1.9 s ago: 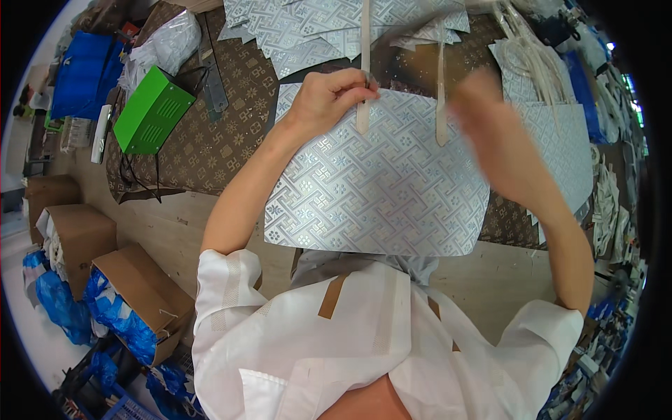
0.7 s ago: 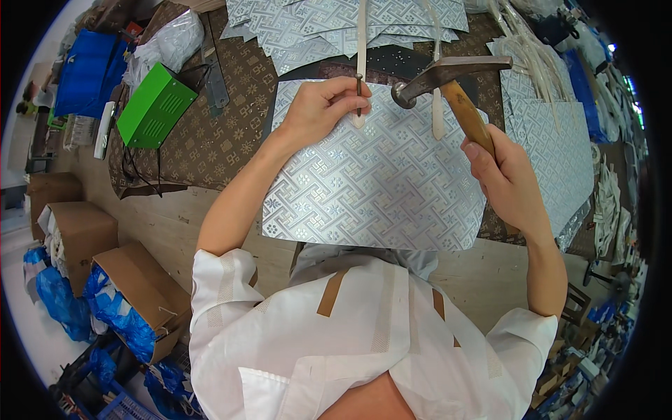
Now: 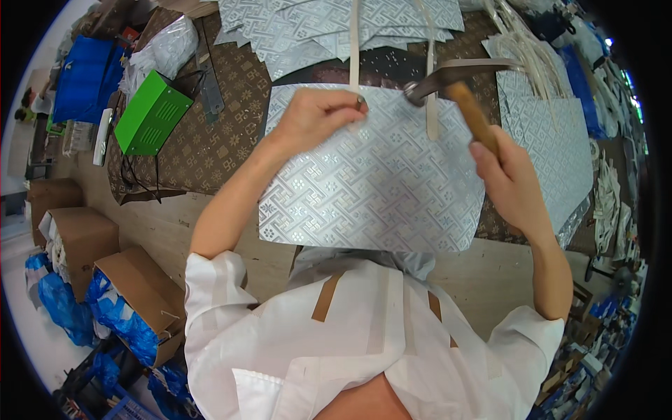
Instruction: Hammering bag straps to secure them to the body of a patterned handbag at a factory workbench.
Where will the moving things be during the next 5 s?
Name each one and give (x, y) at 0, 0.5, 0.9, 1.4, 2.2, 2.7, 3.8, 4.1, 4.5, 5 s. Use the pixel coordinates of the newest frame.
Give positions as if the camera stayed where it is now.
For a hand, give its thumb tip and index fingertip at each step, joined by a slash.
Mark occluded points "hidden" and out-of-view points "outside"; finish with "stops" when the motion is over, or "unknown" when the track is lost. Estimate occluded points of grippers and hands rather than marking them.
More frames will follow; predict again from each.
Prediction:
wooden-handled hammer: (469, 110) (517, 153) (514, 153) (591, 168) (518, 164) (617, 235) (510, 206) stops
thin metal hole punch: (360, 103) (432, 90) (428, 89) (427, 93) (431, 112) (432, 115) hidden hidden outside (272, 109)
silver patterned bag panel with strap: (373, 170) (373, 170) (373, 170) (373, 170) (373, 170) (373, 170) (361, 170) outside (330, 21) (330, 21)
silver patterned bag panel with strap: (552, 152) (552, 152) (552, 152) (552, 152) (552, 152) (552, 152) (552, 152) (561, 156) (605, 127) (377, 171)
left hand: (354, 112)/(356, 109) (437, 92)/(439, 89) (432, 92)/(436, 89) (434, 103)/(436, 101) (433, 117)/(435, 113) (433, 122)/(435, 121) (313, 110)/(288, 86) outside outside (295, 141)/(274, 115)
right hand: (472, 146)/(471, 150) (513, 173)/(506, 177) (509, 174)/(504, 176) (586, 134)/(572, 126) (510, 186)/(508, 190) (566, 177)/(560, 168) (524, 181)/(545, 167) (521, 183)/(534, 168) (596, 164)/(597, 140) (445, 150)/(450, 129)

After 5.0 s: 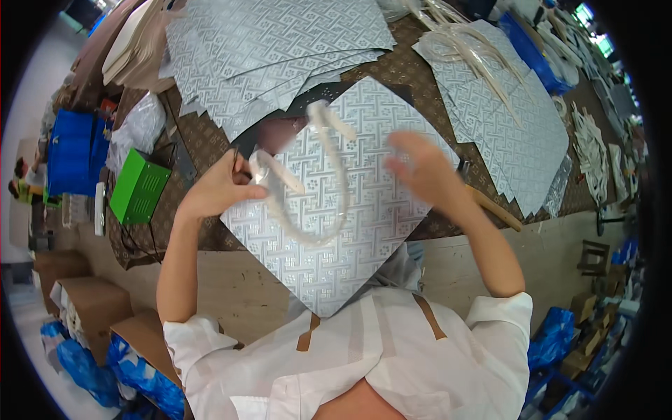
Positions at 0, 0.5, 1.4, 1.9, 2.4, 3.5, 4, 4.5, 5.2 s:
wooden-handled hammer: (481, 198) (481, 198) (524, 176) (416, 124) (366, 127) (472, 164) (427, 140) (471, 154) (558, 176)
thin metal hole punch: (235, 165) (215, 84) (288, 138) (296, 139) (308, 142) (306, 155) (314, 139) (369, 124) (384, 129)
silver patterned bag panel with strap: (336, 199) (351, 211) (344, 214) stops
left hand: (260, 188)/(238, 170) (241, 103)/(230, 110) (293, 138)/(296, 137) (298, 142)/(303, 140) (307, 151)/(309, 142) (309, 160)/(313, 158) (321, 142)/(325, 138) (375, 124)/(378, 121) (379, 136)/(383, 133)
right hand: (394, 164)/(395, 142) (453, 195)/(459, 178) (527, 185)/(514, 182) (440, 132)/(424, 132) (379, 141)/(389, 153) (455, 81)/(433, 114) (449, 148)/(441, 175) (482, 164)/(470, 185) (581, 109)/(543, 123)

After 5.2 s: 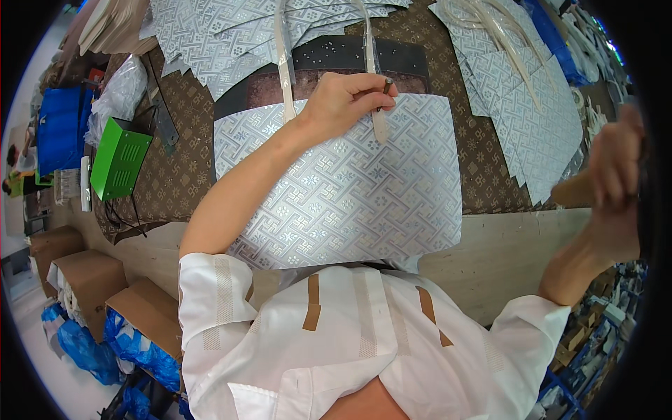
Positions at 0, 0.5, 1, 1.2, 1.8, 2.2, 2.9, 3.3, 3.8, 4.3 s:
wooden-handled hammer: (598, 184) (486, 126) (483, 129) (482, 130) (483, 150) (502, 177) (537, 211) stops
thin metal hole punch: (385, 90) (375, 89) (382, 108) (383, 109) (393, 117) (379, 113) (342, 102) (310, 95) hidden hidden
silver patterned bag panel with strap: (341, 182) (341, 182) (341, 182) (341, 182) (341, 182) (355, 177) outside (208, 30) stops
silver patterned bag panel with strap: (536, 110) (536, 110) (536, 110) (536, 110) (536, 110) (536, 110) (552, 111) (572, 97) (329, 112) (317, 111)
silver patterned bag panel with strap: hidden hidden hidden hidden hidden hidden hidden hidden (480, 17) (480, 37)
left hand: (379, 98)/(384, 95) (378, 101)/(382, 96) (383, 116)/(385, 112) (385, 119)/(386, 114) (386, 131)/(390, 122) (271, 95)/(265, 92) outside (365, 128)/(334, 97) (212, 151)/(188, 149) (199, 139)/(192, 119)
right hand: (623, 114)/(584, 115) (496, 137)/(483, 161) unknown

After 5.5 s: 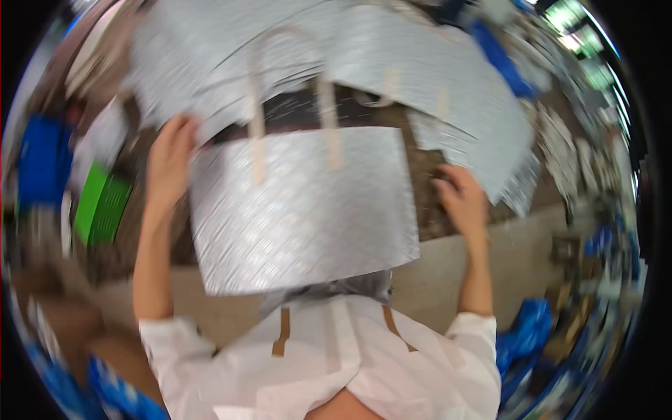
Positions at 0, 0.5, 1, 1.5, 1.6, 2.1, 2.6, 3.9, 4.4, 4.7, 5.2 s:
wooden-handled hammer: (446, 184) (465, 210) (493, 175) (495, 120) (500, 102) (382, 129) (384, 143) (441, 150) (476, 163) (509, 121) (449, 146)
thin metal hole punch: hidden (256, 130) (253, 128) (263, 131) (267, 130) (257, 135) (265, 156) (298, 133) (336, 122) stops
left hand: (190, 125)/(195, 125) (259, 130)/(265, 127) (253, 125)/(260, 121) (264, 140)/(269, 136) (268, 142)/(273, 137) (262, 144)/(265, 138) (269, 160)/(274, 154) (302, 134)/(304, 130) (342, 125)/(346, 122) (345, 131)/(348, 130) (342, 133)/(344, 128)
right hand: (443, 185)/(449, 171) (472, 221)/(477, 211) (486, 189)/(478, 184) (510, 77)/(484, 78) (479, 53)/(460, 71) (385, 164)/(392, 171) (385, 178)/(387, 179) (433, 180)/(435, 181) (465, 182)/(464, 174) (505, 156)/(503, 141) (439, 167)/(443, 171)

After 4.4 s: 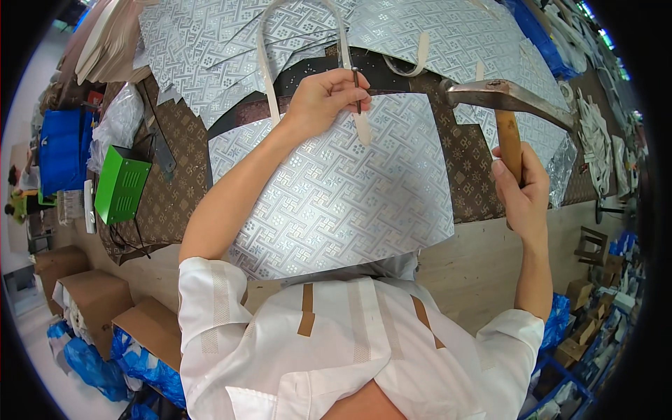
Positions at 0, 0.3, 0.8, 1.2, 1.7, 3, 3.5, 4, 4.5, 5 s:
wooden-handled hammer: (509, 141) (544, 96) (478, 119) (485, 138) (526, 104) (498, 192) stops
thin metal hole punch: (357, 90) (358, 95) (355, 91) (367, 111) (370, 115) hidden hidden hidden hidden (291, 109)
silver patterned bag panel with strap: (334, 186) (334, 186) (334, 186) (334, 186) (334, 186) (322, 86) (243, 66) stops
silver patterned bag panel with strap: (436, 37) (436, 37) (436, 37) (436, 37) (436, 37) (480, 44) (487, 10) (413, 224) (346, 205) (330, 209)
left hand: (363, 93)/(368, 90) (367, 99)/(371, 98) (363, 101)/(366, 97) (371, 115)/(372, 112) (374, 123)/(376, 119) (253, 37)/(212, 18) unknown
right hand: (496, 162)/(496, 152) (541, 137)/(539, 119) (468, 142)/(472, 146) (477, 159)/(479, 163) (521, 139)/(517, 139) (464, 97)/(487, 77) (472, 32)/(470, 24) (528, 177)/(526, 169) (404, 189)/(402, 165) (459, 183)/(461, 162)

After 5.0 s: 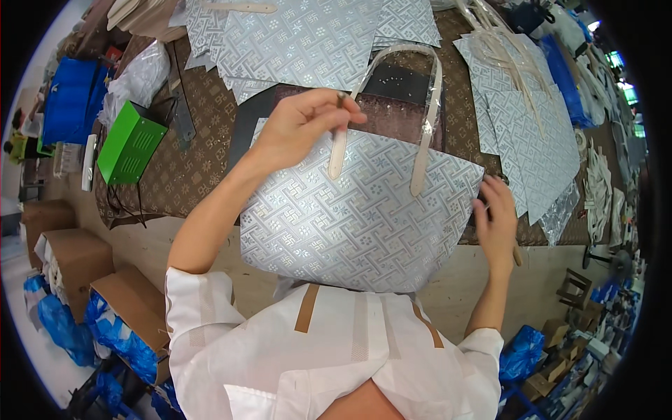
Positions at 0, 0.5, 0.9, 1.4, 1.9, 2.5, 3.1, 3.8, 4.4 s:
wooden-handled hammer: (502, 220) (514, 218) (511, 202) (567, 169) (458, 165) (457, 170) (428, 169) (510, 204) (504, 204)
thin metal hole punch: (340, 103) (337, 118) (339, 120) (355, 125) (339, 123) (344, 143) (341, 156) (417, 135) (413, 134)
left hand: (340, 111)/(349, 109) (341, 117)/(347, 111) (344, 119)/(350, 115) (350, 137)/(354, 129) (343, 135)/(346, 128) (346, 153)/(349, 147) (350, 166)/(353, 155) (415, 141)/(417, 140) (414, 143)/(417, 140)
right hand: (474, 207)/(480, 188) (510, 217)/(516, 208) (514, 200)/(510, 191) (562, 137)/(535, 113) (450, 169)/(447, 174) (448, 175)/(445, 176) (423, 188)/(431, 179) (499, 205)/(495, 204) (492, 205)/(488, 204)

